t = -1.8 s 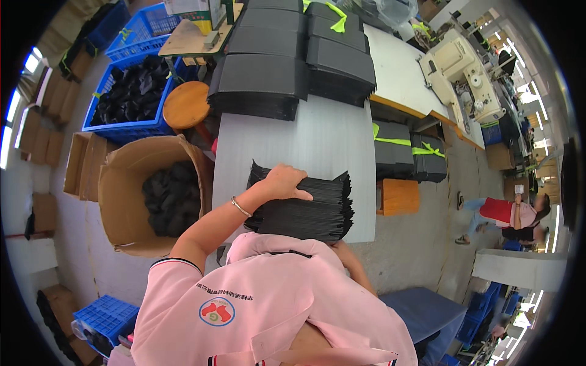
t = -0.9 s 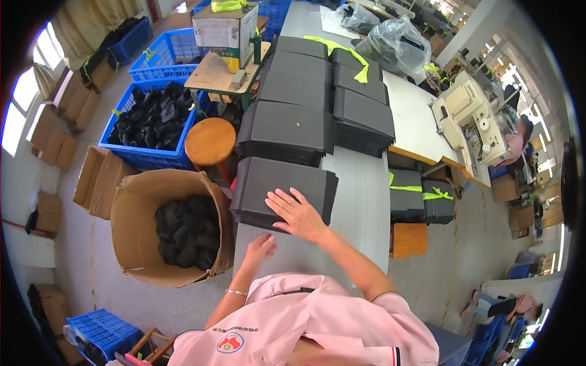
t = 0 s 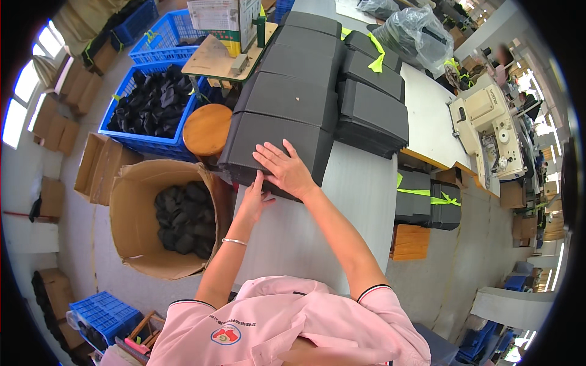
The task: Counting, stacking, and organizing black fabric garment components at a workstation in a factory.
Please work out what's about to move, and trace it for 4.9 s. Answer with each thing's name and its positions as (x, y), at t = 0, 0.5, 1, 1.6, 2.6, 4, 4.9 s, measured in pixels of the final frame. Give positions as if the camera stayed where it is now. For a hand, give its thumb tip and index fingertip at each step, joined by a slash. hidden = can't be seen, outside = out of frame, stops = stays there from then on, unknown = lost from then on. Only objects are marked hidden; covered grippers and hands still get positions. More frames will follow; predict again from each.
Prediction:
stack of black fabric panels: (277, 153) (278, 141) (282, 137) stops
left hand: (259, 170)/(267, 178) (265, 171)/(264, 176) (267, 167)/(266, 166) (379, 336)/(389, 336) outside (442, 242)/(438, 242) (442, 208)/(444, 199)
right hand: (265, 176)/(256, 153) (291, 188)/(295, 164) (311, 247)/(320, 229) (310, 242)/(315, 225) (342, 303)/(338, 295) (437, 218)/(426, 223) (438, 221)/(431, 221)

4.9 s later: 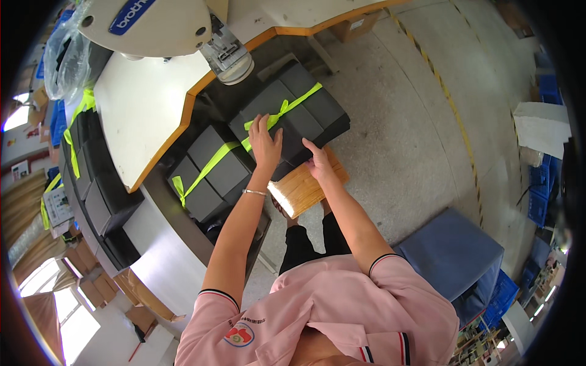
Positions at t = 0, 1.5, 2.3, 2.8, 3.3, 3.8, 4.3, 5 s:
stack of black fabric panels: (309, 114) (310, 118) (308, 117) (320, 120) (324, 119) (314, 127) (320, 127) (323, 132)
left hand: (279, 130)/(267, 117) (283, 140)/(275, 129) (279, 140)/(265, 130) (285, 132)/(275, 135) (284, 126)/(257, 124) (277, 125)/(255, 123) (321, 111)/(324, 97) (328, 113)/(335, 100)
right hand: (304, 140)/(310, 135) (327, 114)/(343, 101) (329, 123)/(329, 119) (345, 123)/(347, 118) (350, 119)/(353, 110) (337, 140)/(342, 132) stops

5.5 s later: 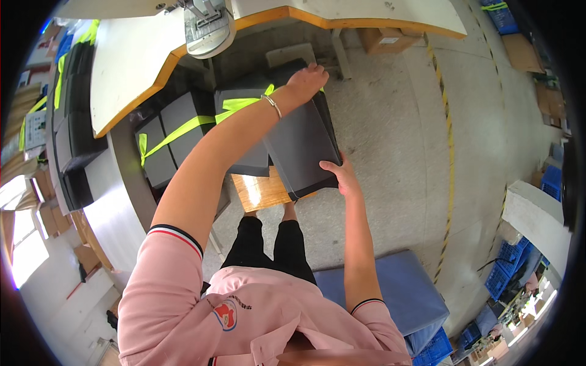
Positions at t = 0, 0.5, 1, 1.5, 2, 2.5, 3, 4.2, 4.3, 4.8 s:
stack of black fabric panels: (302, 148) (310, 174) (323, 200) (212, 211) (139, 240) (142, 248) (143, 252) (141, 251) (141, 249) (141, 246)
stack of black fabric panels: (244, 131) (244, 131) (244, 131) (244, 131) (244, 131) (263, 120) (261, 125) (278, 167) (280, 188) (156, 237)
neon green tied ribbon: (255, 102) (275, 112) stops
left hand: (313, 83)/(319, 78) (258, 151)/(247, 137) (245, 195)/(250, 172) (193, 232)/(206, 209) (131, 265)/(137, 247) (133, 262)/(141, 251) (134, 265)/(142, 256) (132, 265)/(141, 255) (132, 264)/(141, 254) (135, 260)/(146, 247)
right hand: (321, 163)/(330, 148) (336, 196)/(340, 179) (343, 239)/(344, 214) (247, 245)/(248, 193) (163, 264)/(157, 221) (278, 141)/(309, 137) (262, 138)/(283, 128) (293, 171)/(299, 170) (296, 193)/(305, 185) (179, 278)/(176, 237)

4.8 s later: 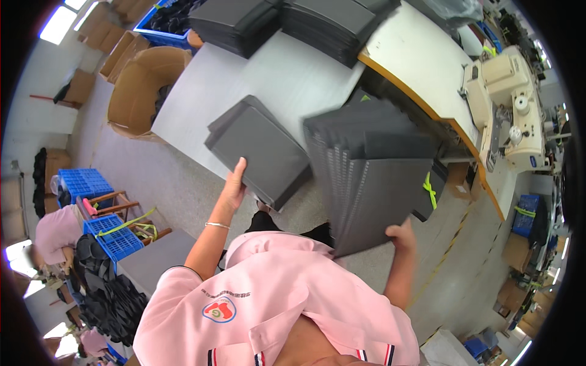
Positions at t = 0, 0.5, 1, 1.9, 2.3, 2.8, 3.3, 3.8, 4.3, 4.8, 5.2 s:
stack of black fabric panels: (259, 152) (231, 147) (260, 153) (231, 161) (237, 167) (253, 170) (239, 162) (245, 166) (246, 163) stops
stack of black fabric panels: (371, 183) (258, 142) (287, 129) (245, 127) (257, 131) (267, 131) (252, 126) (256, 127) (259, 125) stops
left hand: (240, 156)/(250, 156) (215, 145)/(248, 152) (242, 148)/(255, 165) (197, 92)/(215, 92) (218, 93)/(240, 96) (220, 96)/(239, 99) (229, 99)/(233, 83) (267, 161)/(274, 117) unknown
right hand: (385, 231)/(384, 199) (282, 155)/(301, 118) (299, 110)/(297, 117) (242, 132)/(262, 103) (225, 142)/(233, 111) (317, 129)/(312, 120) (267, 142)/(290, 114) (273, 153)/(295, 130) (293, 206)/(303, 193) (282, 208)/(283, 195) (280, 207)/(279, 192)

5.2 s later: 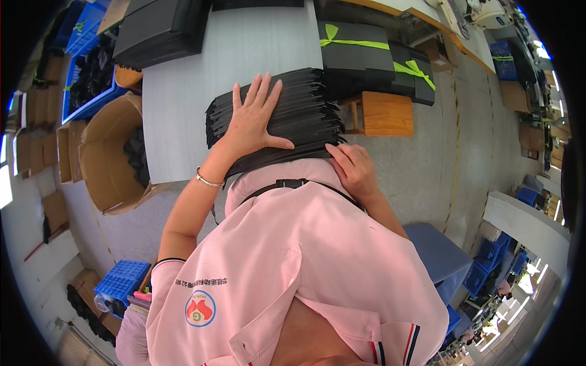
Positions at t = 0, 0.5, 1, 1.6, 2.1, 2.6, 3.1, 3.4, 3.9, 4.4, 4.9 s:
right hand: (336, 161)/(330, 148) (333, 167)/(325, 156) (334, 166)/(328, 157) (333, 163)/(324, 140) (332, 161)/(322, 136) (334, 158)/(327, 132) (332, 155)/(329, 144) (333, 158)/(329, 148) (334, 156)/(325, 127) (333, 156)/(326, 130) (332, 155)/(326, 133)

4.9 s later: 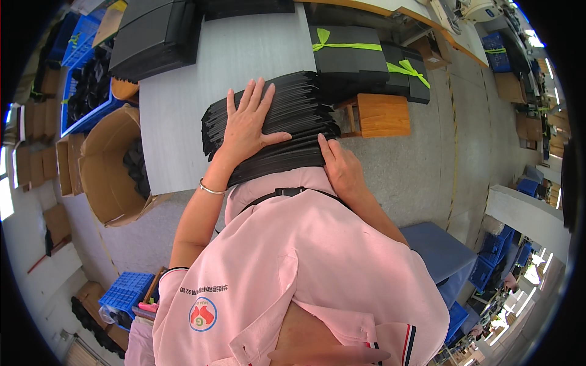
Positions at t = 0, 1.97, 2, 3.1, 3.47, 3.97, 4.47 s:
right hand: (330, 158)/(323, 137) (325, 153)/(313, 129) (325, 153)/(314, 126) (322, 148)/(315, 132) (324, 150)/(314, 133) (323, 149)/(314, 132) (325, 150)/(311, 117)

